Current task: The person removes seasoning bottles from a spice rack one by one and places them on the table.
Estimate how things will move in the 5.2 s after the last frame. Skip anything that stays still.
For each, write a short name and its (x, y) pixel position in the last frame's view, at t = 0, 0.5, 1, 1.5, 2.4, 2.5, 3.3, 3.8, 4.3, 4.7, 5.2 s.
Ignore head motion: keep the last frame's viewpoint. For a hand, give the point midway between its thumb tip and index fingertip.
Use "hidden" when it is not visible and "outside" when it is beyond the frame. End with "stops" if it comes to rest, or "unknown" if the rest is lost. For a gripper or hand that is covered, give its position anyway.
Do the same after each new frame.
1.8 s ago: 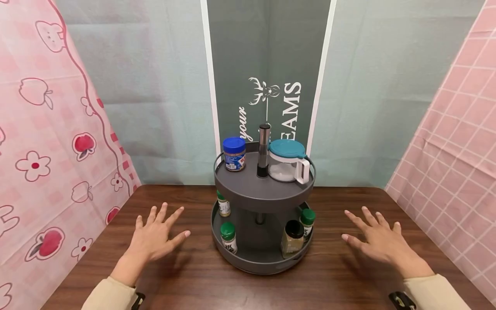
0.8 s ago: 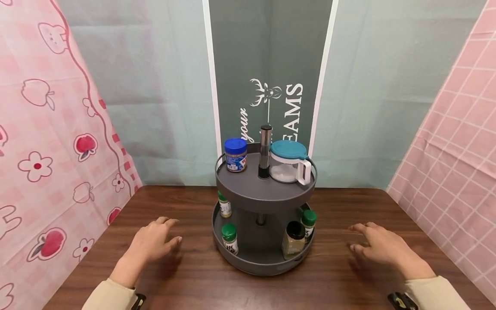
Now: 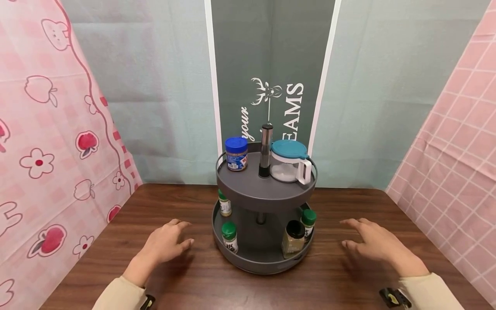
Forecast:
left hand: (194, 235) (203, 233) (212, 228) (220, 224) stops
right hand: (349, 237) (339, 229) (329, 224) (317, 225) (302, 227) (300, 227) (292, 232) (294, 240) (293, 240) (293, 241) (299, 234)

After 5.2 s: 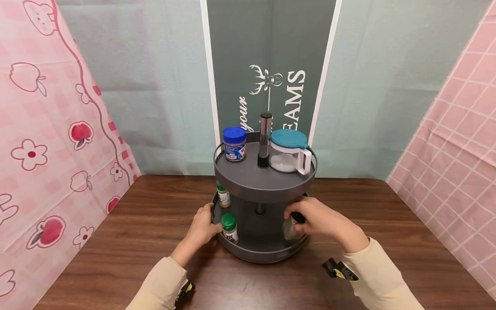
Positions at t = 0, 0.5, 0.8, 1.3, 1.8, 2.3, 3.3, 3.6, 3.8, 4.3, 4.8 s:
square glass jar with black lid: (293, 225) (294, 224) (295, 225) (301, 224) (310, 223) (321, 224) (331, 222) stops
right hand: (299, 226) (300, 224) (299, 224) (305, 222) (315, 221) (325, 222) (336, 220) (340, 218) stops

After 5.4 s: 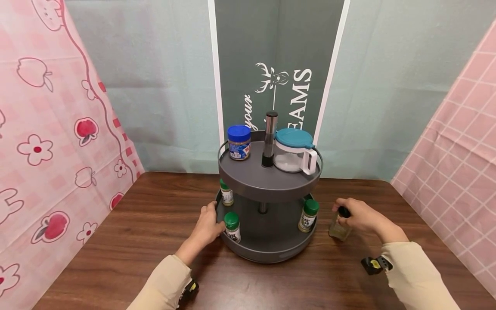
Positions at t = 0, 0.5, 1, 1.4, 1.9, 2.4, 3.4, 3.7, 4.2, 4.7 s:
right hand: (344, 218) (344, 215) (343, 213) (334, 208) (324, 209) (314, 211) (311, 214) (311, 216) (314, 210) (317, 206)

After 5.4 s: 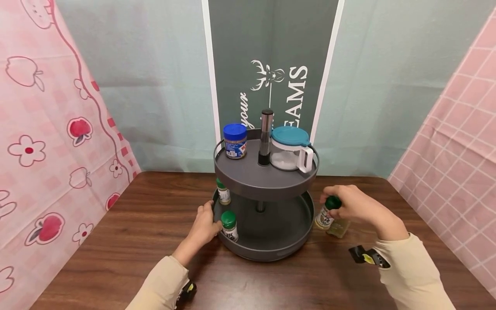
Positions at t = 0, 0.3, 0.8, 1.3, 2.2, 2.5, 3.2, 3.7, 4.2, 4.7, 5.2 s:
green-capped bottle of pale seasoning: (328, 213) (340, 216) (353, 222) (361, 223) stops
right hand: (333, 210) (345, 215) (359, 223) (367, 223) (371, 222) (368, 223) (367, 223) (366, 223) (365, 216) (359, 215) (352, 213)

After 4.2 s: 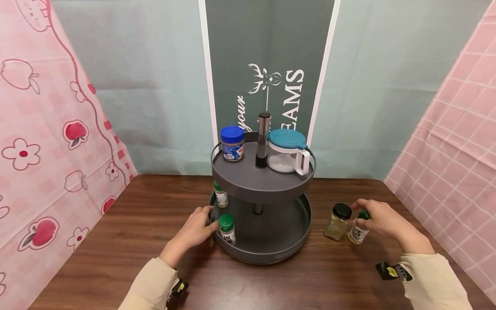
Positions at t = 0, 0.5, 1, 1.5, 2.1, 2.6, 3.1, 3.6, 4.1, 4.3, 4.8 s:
left hand: (220, 216) (220, 222) (219, 224) (226, 225) (233, 225) (239, 226) stops
right hand: (361, 218) (356, 216) (349, 215) (339, 213) (321, 214) (312, 221) (312, 226) (313, 228) stops

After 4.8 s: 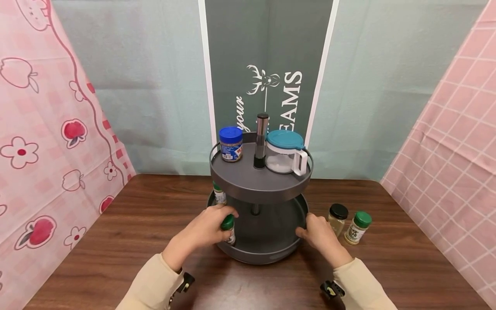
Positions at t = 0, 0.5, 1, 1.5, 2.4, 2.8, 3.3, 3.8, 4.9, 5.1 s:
green-capped spice bottle with white label: (229, 229) (225, 224) (222, 222) (214, 220) (191, 221) (180, 225) (168, 225) (158, 225) stops
left hand: (237, 227) (234, 219) (232, 216) (225, 214) (200, 216) (187, 219) (175, 221) (164, 221) stops

